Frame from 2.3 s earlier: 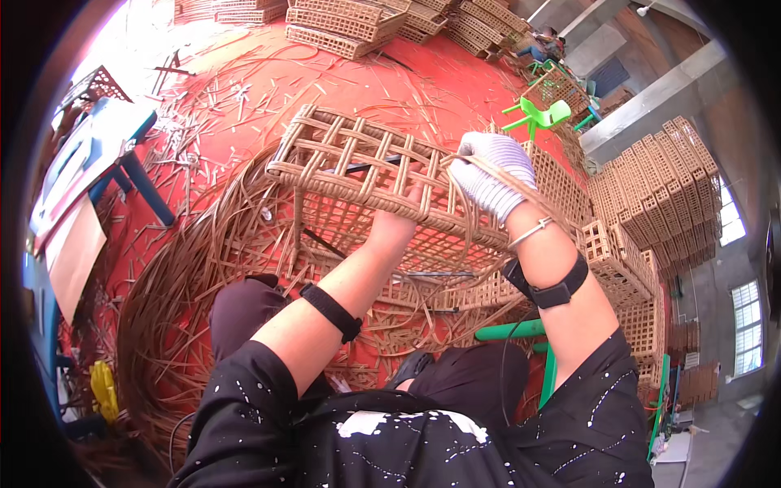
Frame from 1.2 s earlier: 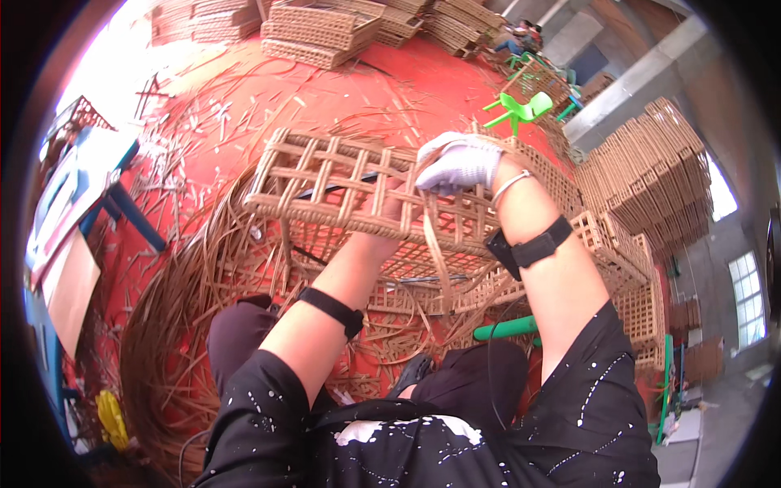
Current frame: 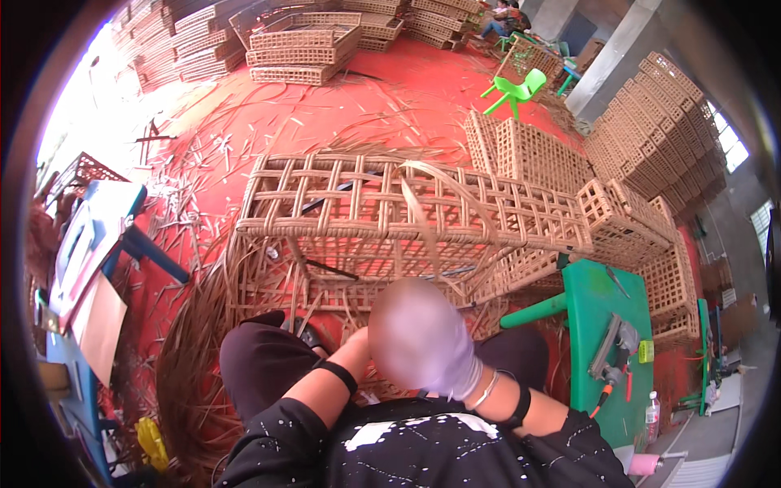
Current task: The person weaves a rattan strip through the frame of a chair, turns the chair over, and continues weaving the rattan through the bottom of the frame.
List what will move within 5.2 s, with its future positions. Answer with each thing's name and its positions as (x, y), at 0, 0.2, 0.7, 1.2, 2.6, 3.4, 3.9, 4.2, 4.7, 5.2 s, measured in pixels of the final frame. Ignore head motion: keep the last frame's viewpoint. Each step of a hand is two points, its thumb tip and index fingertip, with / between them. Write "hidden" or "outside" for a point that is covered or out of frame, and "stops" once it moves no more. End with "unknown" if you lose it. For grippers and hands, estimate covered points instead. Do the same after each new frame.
long rattan strip: (417, 220) (412, 283) (404, 283) (406, 242) (382, 278) (408, 250) (369, 275) (354, 305) (368, 246) (384, 271)
left hand: (394, 352)/(386, 345) (426, 381)/(418, 376) (401, 365)/(397, 356) (382, 255)/(388, 265) (375, 399)/(371, 394) (372, 250)/(391, 264) (387, 395)/(380, 389) (364, 344)/(358, 332) (368, 258)/(382, 267) (386, 368)/(380, 366)
right hand: (392, 351)/(395, 322) (414, 340)/(433, 315) (413, 338)/(408, 349) (388, 402)/(400, 399) (398, 324)/(405, 312) (408, 401)/(410, 393) (381, 306)/(377, 309) (426, 372)/(429, 367) (402, 387)/(403, 378) (385, 289)/(380, 300)

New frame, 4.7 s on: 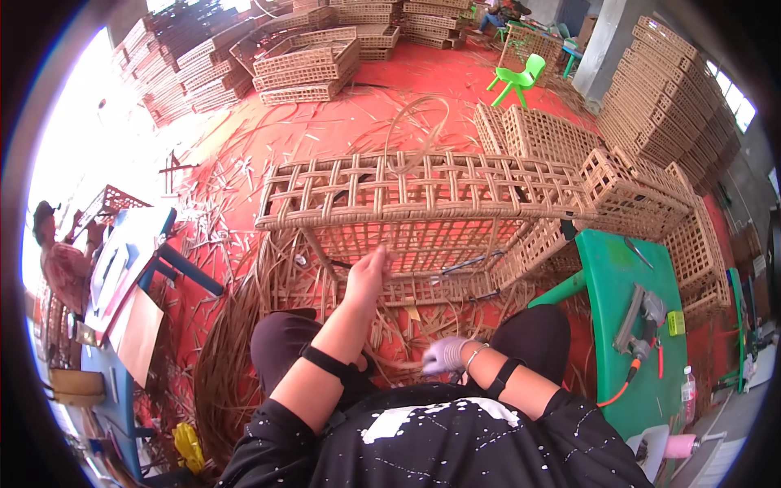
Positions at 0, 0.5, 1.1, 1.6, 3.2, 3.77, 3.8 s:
woven rattan chair frame: (417, 217) (417, 217) (417, 217) (425, 290) (390, 272) (386, 263) (385, 261)
long rattan strip: (382, 238) (398, 260) (406, 280) (391, 266) (400, 239) (402, 223) (402, 221)
left hand: (380, 247)/(395, 255) (409, 355)/(404, 354) (391, 267)/(408, 267) (371, 263)/(396, 271) (381, 266)/(385, 249) (378, 256)/(381, 248) (379, 258)/(381, 251)
right hand: (425, 372)/(428, 365) (397, 273)/(394, 285) (415, 334)/(417, 349) (405, 367)/(417, 359) (412, 256)/(406, 250) (414, 249)/(410, 241) (413, 246)/(410, 238)

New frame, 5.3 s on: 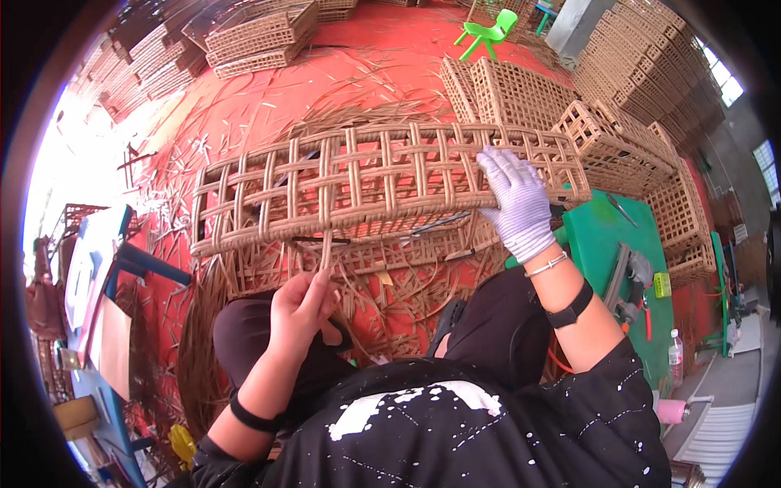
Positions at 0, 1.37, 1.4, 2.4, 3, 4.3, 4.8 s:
woven rattan chair frame: (390, 189) (357, 185) (357, 185) (354, 173) (358, 184) stops
long rattan strip: (326, 259) (357, 246) (359, 251) (225, 179) (322, 213) (342, 224) (337, 223)
left hand: (323, 270)/(331, 291) (363, 261)/(377, 278) (366, 266)/(379, 284) (217, 191)/(242, 201) (321, 214)/(333, 224) (331, 224)/(342, 237) (329, 236)/(337, 249)
right hand: (482, 207)/(482, 154) (512, 396)/(502, 375) (512, 396)/(502, 376) (381, 239)/(387, 232) (376, 248)/(373, 242) (346, 215)/(340, 237) (386, 233)/(392, 217)

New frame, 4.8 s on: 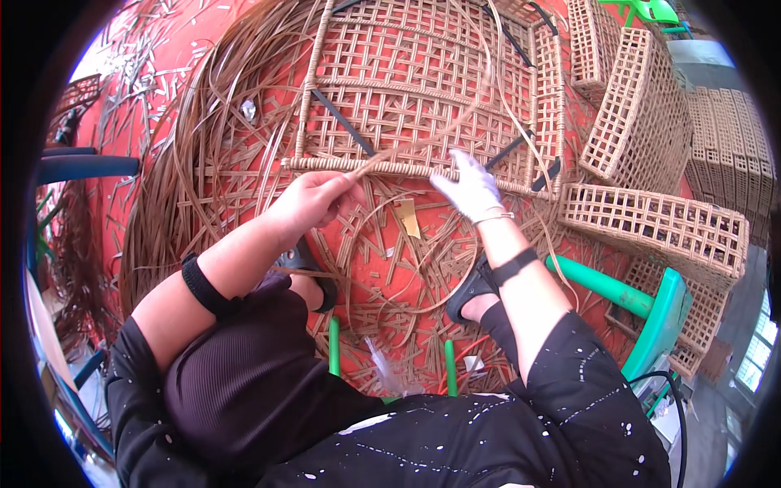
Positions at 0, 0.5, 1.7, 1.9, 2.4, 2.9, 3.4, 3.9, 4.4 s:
woven rattan chair frame: (427, 91) (426, 98) (493, 461) (489, 432) (506, 394) (528, 395) (524, 453) (501, 453) (501, 453)
long rattan strip: (378, 159) (346, 125) hidden hidden (132, 441) outside hidden hidden outside
left hand: (356, 179)/(364, 205) (330, 138)/(344, 163) unknown
right hand: (439, 176)/(455, 153) (430, 189)/(451, 171) (588, 475)/(638, 413) (580, 472)/(625, 389) (493, 466)/(541, 482) (595, 403)/(661, 410) outside outside unknown

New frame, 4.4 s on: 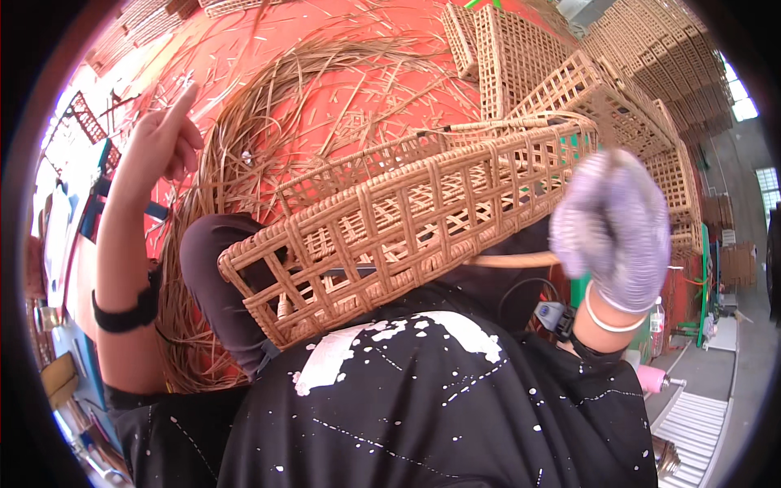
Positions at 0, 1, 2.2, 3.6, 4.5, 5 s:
woven rattan chair frame: (409, 226) (409, 226) (409, 226) (452, 206) (448, 209) (476, 196)
long rattan strip: (519, 260) (479, 211) (474, 168) (434, 244) (442, 250) (450, 261)
left hand: (198, 95)/(192, 140) (462, 172)/(477, 169) (432, 104)/(440, 97) (399, 203)/(398, 200) (410, 209)/(405, 212) (387, 160)/(389, 159)
right hand: (628, 168)/(579, 189) (495, 223)/(483, 237) (509, 211)/(501, 210) (468, 265)/(468, 255) (467, 266)/(478, 268) (463, 278)/(458, 284)

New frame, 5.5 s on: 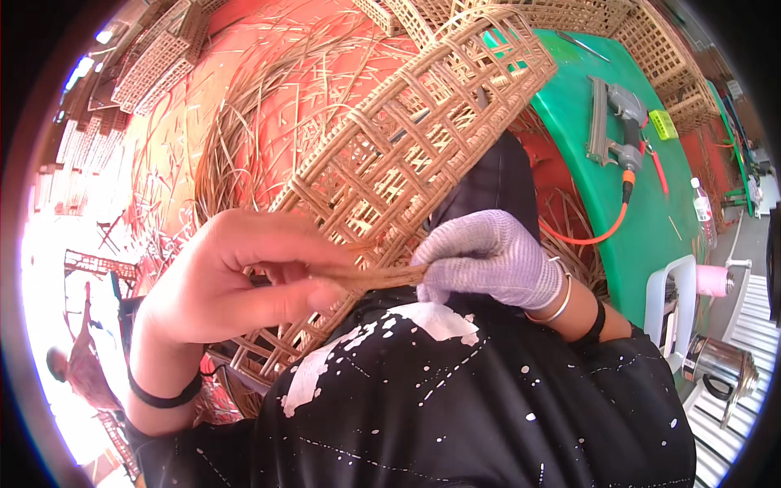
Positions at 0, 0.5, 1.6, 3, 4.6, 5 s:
woven rattan chair frame: (390, 177) (390, 177) (390, 177) (390, 177) (406, 152) (401, 142)
long rattan strip: (378, 277) (370, 243) (362, 242) (361, 240) (388, 262) (387, 252)
left hand: (340, 299)/(346, 270) (349, 255)/(340, 245) (332, 231)/(328, 226) (382, 296)/(395, 284) (385, 273)/(374, 276) (386, 265)/(378, 264)
right hand: (431, 278)/(416, 274) (414, 272)/(407, 273) (415, 265)/(399, 266) (441, 291)/(433, 286) (400, 262)/(389, 255) (401, 248)/(381, 239)

